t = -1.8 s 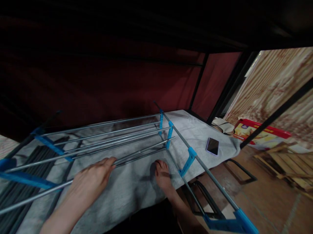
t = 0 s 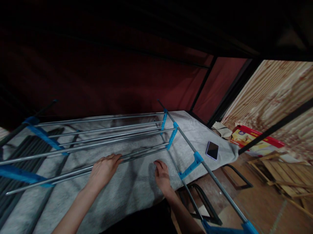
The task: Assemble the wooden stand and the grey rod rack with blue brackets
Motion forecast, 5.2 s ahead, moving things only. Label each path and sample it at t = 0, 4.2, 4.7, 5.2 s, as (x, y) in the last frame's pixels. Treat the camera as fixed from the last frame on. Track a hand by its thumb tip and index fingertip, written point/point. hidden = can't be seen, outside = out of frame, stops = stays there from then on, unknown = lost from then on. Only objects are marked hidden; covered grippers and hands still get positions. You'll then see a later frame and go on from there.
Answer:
grey metal rod: (116, 160) (107, 163) (109, 162) (110, 162)
left hand: (121, 160)/(122, 157) (18, 175)/(30, 181) (11, 176)/(35, 177) (18, 176)/(37, 176)
right hand: (159, 170)/(154, 163) (33, 187)/(40, 183) (43, 185)/(44, 182) (44, 183)/(46, 182)

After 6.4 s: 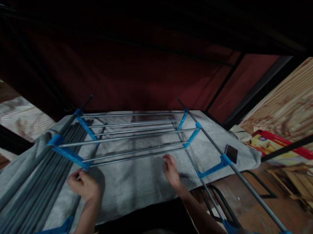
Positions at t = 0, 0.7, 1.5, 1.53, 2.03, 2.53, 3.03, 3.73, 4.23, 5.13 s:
left hand: (90, 171)/(89, 170) (137, 158)/(137, 156) (138, 158)/(137, 158) (138, 158)/(137, 158) (138, 158)/(137, 158) (139, 158)/(138, 159) (127, 161)/(127, 158) (126, 162)/(127, 160) (125, 162)/(126, 160) (128, 162)/(128, 159)
right hand: (167, 164)/(162, 157) (184, 151)/(187, 147) (183, 148)/(186, 145) (183, 148)/(186, 145) (182, 147)/(185, 143) (182, 149)/(184, 146) (182, 150)/(186, 150) stops

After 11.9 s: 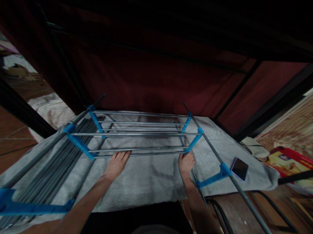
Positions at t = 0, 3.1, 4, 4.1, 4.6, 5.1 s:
grey metal rod: hidden hidden (145, 174) (142, 173) (133, 173) (134, 173)
right hand: (184, 155)/(188, 154) (185, 156)/(188, 154) (177, 163)/(178, 159) (174, 166)/(174, 163) (178, 167)/(174, 170) (170, 171)/(168, 166)

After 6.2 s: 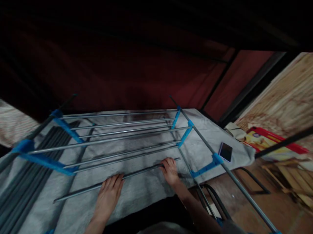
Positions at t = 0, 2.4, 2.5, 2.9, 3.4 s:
grey metal rod: (128, 175) (129, 181) (129, 182) (130, 182) (131, 178)
left hand: (122, 184)/(124, 176) (113, 186)/(118, 183) (114, 186)/(118, 184) (114, 187)/(119, 183) (119, 186)/(120, 182)
right hand: (161, 167)/(159, 165) (175, 158)/(176, 159) (175, 158)/(176, 159) (174, 159)/(175, 158) (174, 153)/(175, 155)

